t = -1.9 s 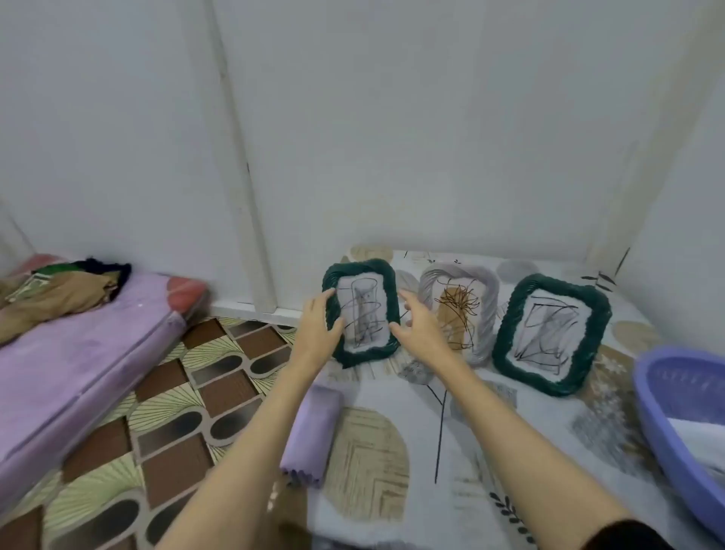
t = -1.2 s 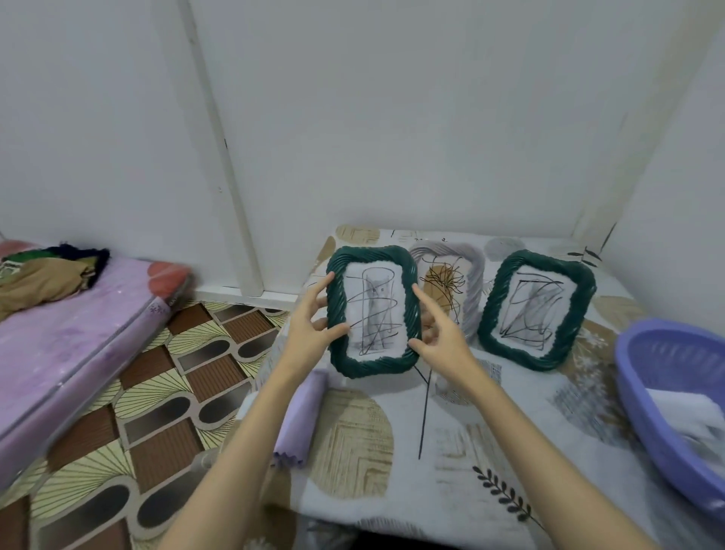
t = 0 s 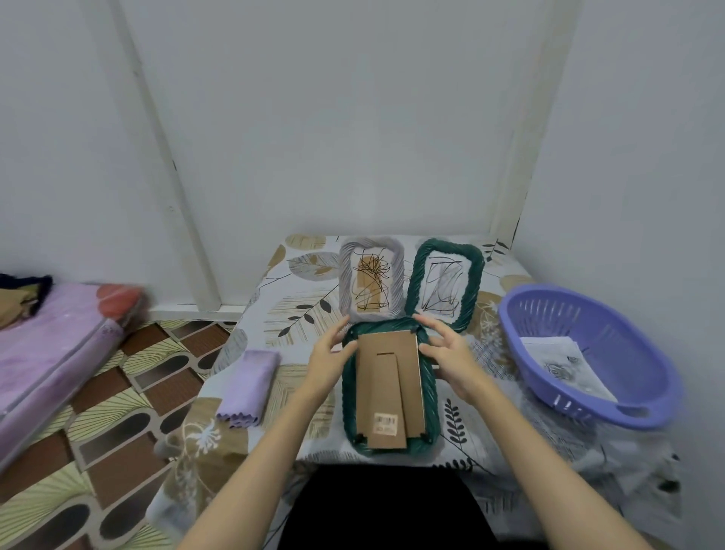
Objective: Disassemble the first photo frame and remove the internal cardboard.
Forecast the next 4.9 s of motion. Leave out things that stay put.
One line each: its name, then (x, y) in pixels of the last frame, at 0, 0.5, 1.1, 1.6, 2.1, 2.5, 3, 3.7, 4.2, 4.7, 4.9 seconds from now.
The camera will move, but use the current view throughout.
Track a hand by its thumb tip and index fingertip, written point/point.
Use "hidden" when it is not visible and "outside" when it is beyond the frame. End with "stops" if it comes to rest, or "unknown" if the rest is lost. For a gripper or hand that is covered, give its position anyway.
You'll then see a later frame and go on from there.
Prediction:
green photo frame: (390, 388) (391, 388) (390, 387) (391, 389) (391, 390) (389, 391) (390, 390) (395, 392) (395, 392) (401, 392) (404, 390)
brown cardboard backing: (389, 386) (391, 387) (389, 386) (389, 386) (389, 386) (388, 386) (389, 387) (395, 385) (396, 379) (383, 374) (340, 373)
left hand: (356, 342)/(350, 315) (357, 336)/(359, 319) (358, 326)/(359, 322) (374, 354)/(355, 334) (377, 370)/(374, 367) (380, 445)/(369, 409) (376, 440)/(366, 425) (387, 404)/(379, 400) (407, 420)/(385, 394) (387, 417)/(360, 365) (346, 413)/(316, 366)
right hand: (416, 347)/(407, 316) (409, 336)/(406, 319) (405, 328)/(404, 318) (401, 352)/(418, 330) (410, 387)/(404, 375) (417, 443)/(415, 410) (417, 442)/(420, 418) (412, 410)/(419, 409) (406, 416)/(414, 407) (437, 397)/(436, 380) (445, 394)/(439, 378)

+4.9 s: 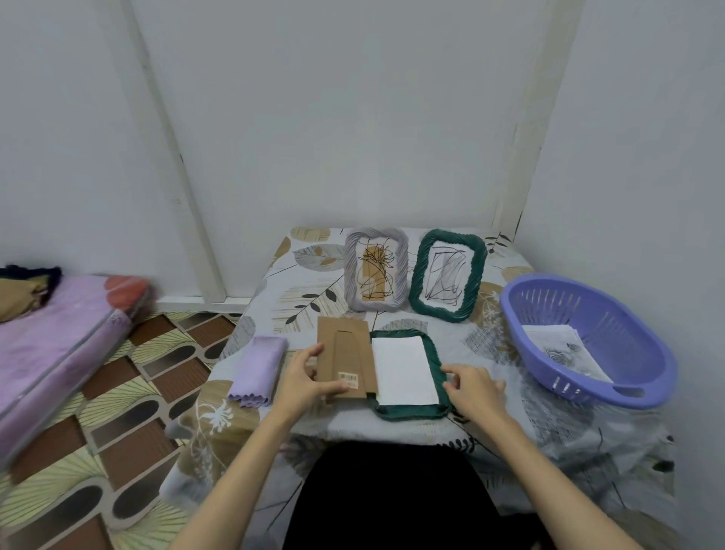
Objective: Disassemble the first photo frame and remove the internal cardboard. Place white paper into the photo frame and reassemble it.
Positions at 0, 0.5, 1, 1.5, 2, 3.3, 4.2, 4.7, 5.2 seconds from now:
brown cardboard backing: (346, 356) (331, 367) (319, 369) stops
white paper with line drawing: (404, 370) (404, 370) (404, 372) (407, 368) (408, 339) (522, 366) (515, 370) stops
white paper with gray sketch: (565, 353) (565, 353) (565, 353) (565, 353) (565, 353) (565, 353) (562, 351) (568, 332) (489, 299)
left hand: (352, 394)/(322, 350) (352, 380)/(338, 352) (367, 375)/(355, 347) (384, 389)/(370, 358) (393, 360)/(384, 328) (514, 384)/(494, 345) (550, 344)/(521, 314) (545, 344)/(522, 312) (475, 322)/(468, 287)
right hand: (447, 378)/(442, 363) (461, 386)/(450, 367) (427, 375)/(441, 378) (427, 381)/(435, 384) (431, 354)/(436, 354) (556, 362)/(546, 336) (587, 382)/(603, 366) (596, 337)/(597, 347) (490, 353)/(492, 327)

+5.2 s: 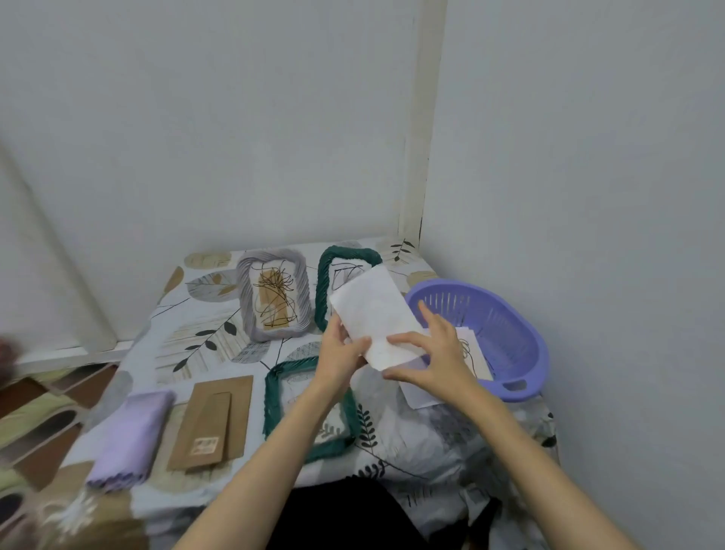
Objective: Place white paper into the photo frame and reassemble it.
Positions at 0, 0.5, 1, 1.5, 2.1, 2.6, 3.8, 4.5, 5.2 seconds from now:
brown cardboard backing: (212, 422) (212, 422) (212, 422) (212, 422) (212, 422) (212, 422) (297, 367) (308, 397) (308, 402)
white paper with gray sketch: (377, 316) (307, 367) (302, 400) (306, 407) (306, 407) (305, 407) (305, 428) hidden hidden
left hand: (369, 342)/(359, 306) (289, 382)/(282, 351) (287, 440)/(277, 389) (294, 432)/(283, 391) (296, 435)/(283, 393) (295, 435)/(283, 393) (302, 373)/(282, 359) (296, 419)/(282, 392) (293, 438)/(281, 395)
right hand: (384, 372)/(386, 343) (330, 386)/(325, 360) (326, 431)/(322, 394) (334, 424)/(329, 403) (327, 411)/(329, 391) (324, 411)/(324, 386) (305, 377)/(311, 349) (325, 409)/(333, 369) (329, 426)/(331, 386)

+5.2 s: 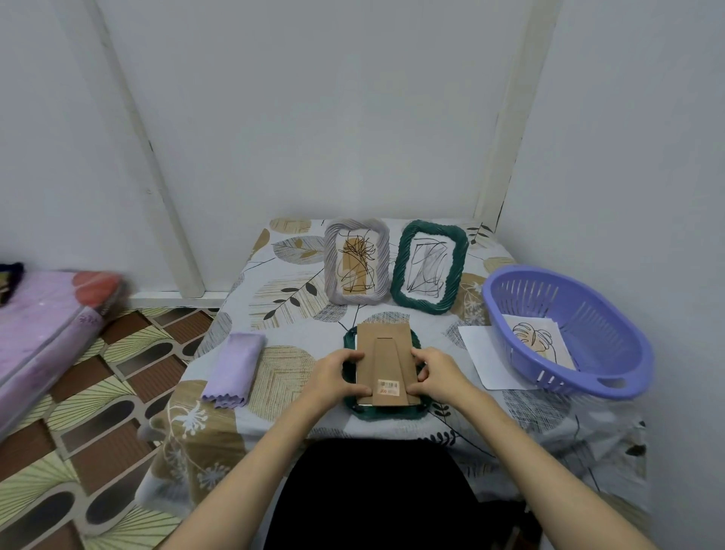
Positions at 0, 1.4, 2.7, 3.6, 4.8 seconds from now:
left hand: (371, 394)/(361, 354) (368, 364)/(354, 339) (360, 345)/(359, 330) (363, 350)/(361, 346) (367, 405)/(361, 398)
right hand: (406, 389)/(408, 354) (403, 356)/(409, 343) (401, 352)/(399, 333) (401, 363)/(399, 357) (413, 399)/(412, 398)

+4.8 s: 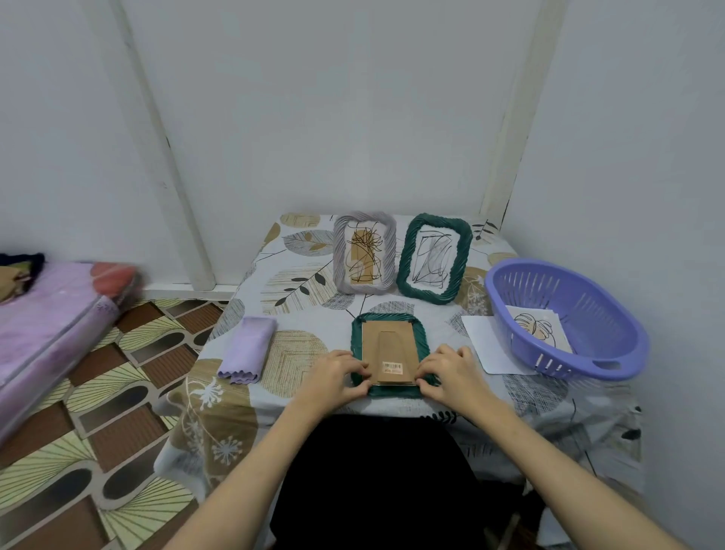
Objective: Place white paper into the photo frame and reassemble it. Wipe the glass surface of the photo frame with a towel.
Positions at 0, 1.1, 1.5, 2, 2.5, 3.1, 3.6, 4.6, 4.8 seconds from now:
green photo frame: (390, 355) (394, 321) (395, 334) (372, 360) stops
brown cardboard backing: (390, 352) (396, 317) hidden hidden hidden hidden hidden hidden hidden
white paper with gray sketch: hidden hidden (394, 332) (371, 357) (371, 358) (367, 360) stops
folded lavender towel: (247, 348) (247, 348) (247, 348) (247, 348) (250, 341) (375, 351) (390, 363) (369, 334) (354, 341)
left hand: (373, 382)/(367, 378) (332, 309)/(365, 313) (378, 350)/(360, 340) (364, 378)/(339, 336) (256, 349)/(259, 342) (364, 339)/(369, 329) (350, 341)/(356, 326) (358, 390)/(340, 327) (355, 385)/(341, 326)
right hand: (416, 379)/(416, 379) (372, 350)/(374, 306) (419, 333)/(424, 307) (381, 390)/(405, 358) (385, 388)/(406, 360) (384, 333)/(396, 323) (390, 345)/(389, 330) (383, 349)/(376, 325) (373, 375)/(357, 350)

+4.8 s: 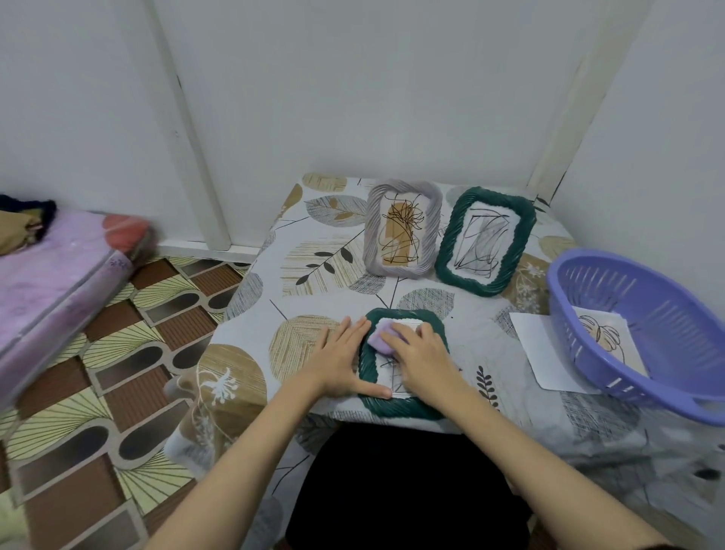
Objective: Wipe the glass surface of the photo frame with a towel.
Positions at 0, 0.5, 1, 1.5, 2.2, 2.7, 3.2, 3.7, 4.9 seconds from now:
folded lavender towel: (386, 337) (389, 337) (394, 338) (395, 355) (407, 354) (419, 362) (422, 381) (414, 366) (434, 360)
left hand: (390, 395)/(372, 317) (385, 399)/(370, 319) (387, 401)/(370, 334) (390, 399)/(371, 336) (403, 417)/(373, 343) (405, 418)/(372, 344) (407, 414)/(372, 337) (406, 407)/(374, 329) (403, 410)/(374, 330)
right hand: (406, 376)/(389, 346) (414, 376)/(391, 348) (409, 348)/(387, 325) (409, 376)/(385, 356) (419, 376)/(400, 359) (432, 385)/(412, 366) (440, 398)/(416, 385) (441, 401)/(409, 372) (455, 372)/(430, 369)

